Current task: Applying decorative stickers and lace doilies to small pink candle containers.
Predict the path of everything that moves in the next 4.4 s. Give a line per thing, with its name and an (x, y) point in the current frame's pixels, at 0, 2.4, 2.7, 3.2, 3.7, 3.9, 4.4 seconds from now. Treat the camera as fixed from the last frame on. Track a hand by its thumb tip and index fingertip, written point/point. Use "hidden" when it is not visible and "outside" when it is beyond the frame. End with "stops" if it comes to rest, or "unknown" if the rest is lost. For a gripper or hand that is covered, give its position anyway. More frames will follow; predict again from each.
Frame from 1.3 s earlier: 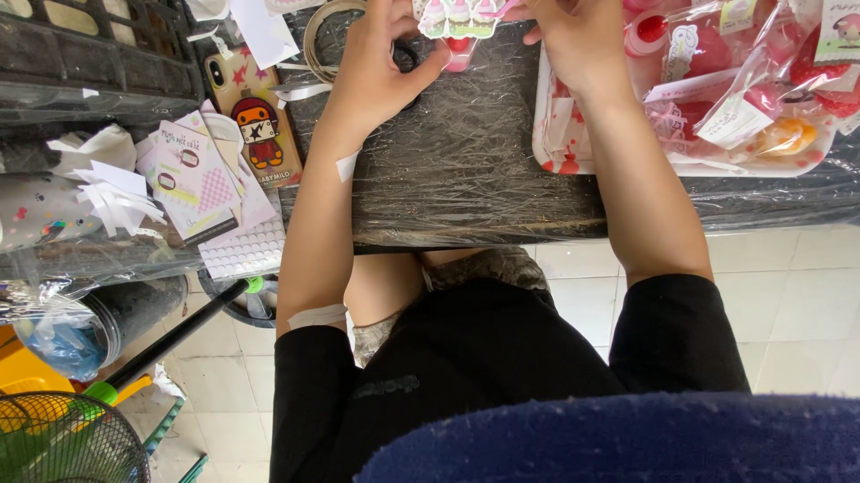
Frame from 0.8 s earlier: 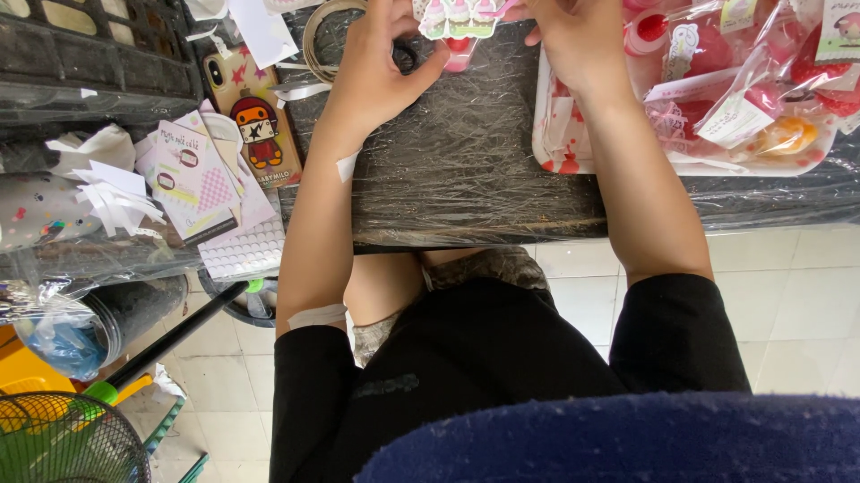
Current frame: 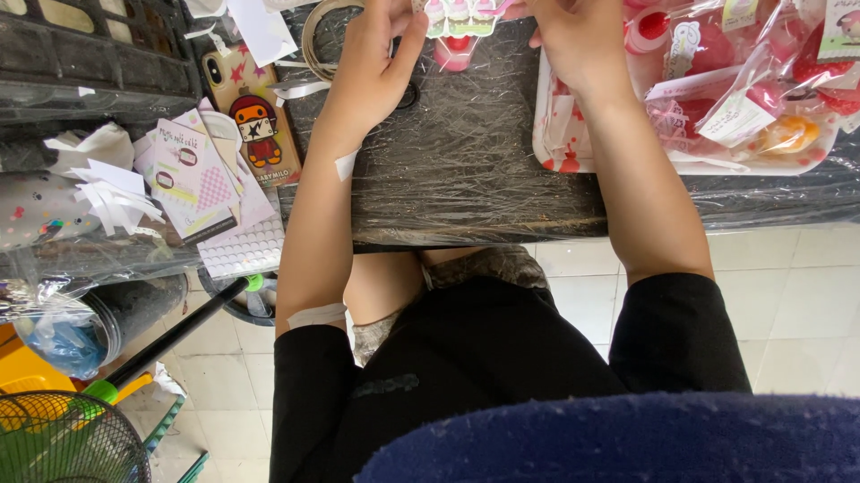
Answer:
left hand: (425, 18)/outside (425, 17)/outside (426, 20)/(416, 1) (435, 22)/outside (416, 15)/outside (421, 26)/outside (407, 28)/(407, 3)
right hand: outside outside/(546, 0) (496, 11)/(509, 13) (499, 8)/(510, 6) (498, 27)/(506, 12) (497, 17)/(506, 4) (514, 1)/(511, 3)

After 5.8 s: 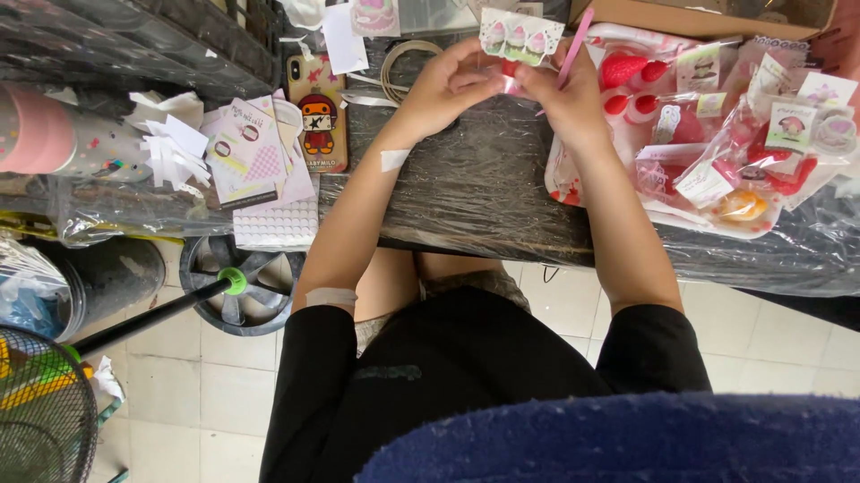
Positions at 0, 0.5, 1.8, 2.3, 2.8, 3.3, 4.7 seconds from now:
bagged pink candle with strawberry sticker and lace header: (516, 48) outside (533, 50) (525, 33) (612, 88) (777, 101) (742, 79)
pink pen-shaped craft tool: (572, 51) (566, 35) (610, 38) (608, 35) (719, 36) outside (853, 88)
left hand: (496, 83)/(497, 41) (445, 24)/outside (505, 79)/(508, 29) (500, 66)/(495, 15) (518, 95)/(523, 55) (509, 91)/(514, 60) (501, 97)/(505, 74)
right hand: (524, 67)/(540, 43) (532, 42)/(547, 47) (562, 45)/(593, 50) (556, 57)/(591, 49) (660, 58)/(706, 63) (853, 90)/outside (802, 62)/(811, 64)

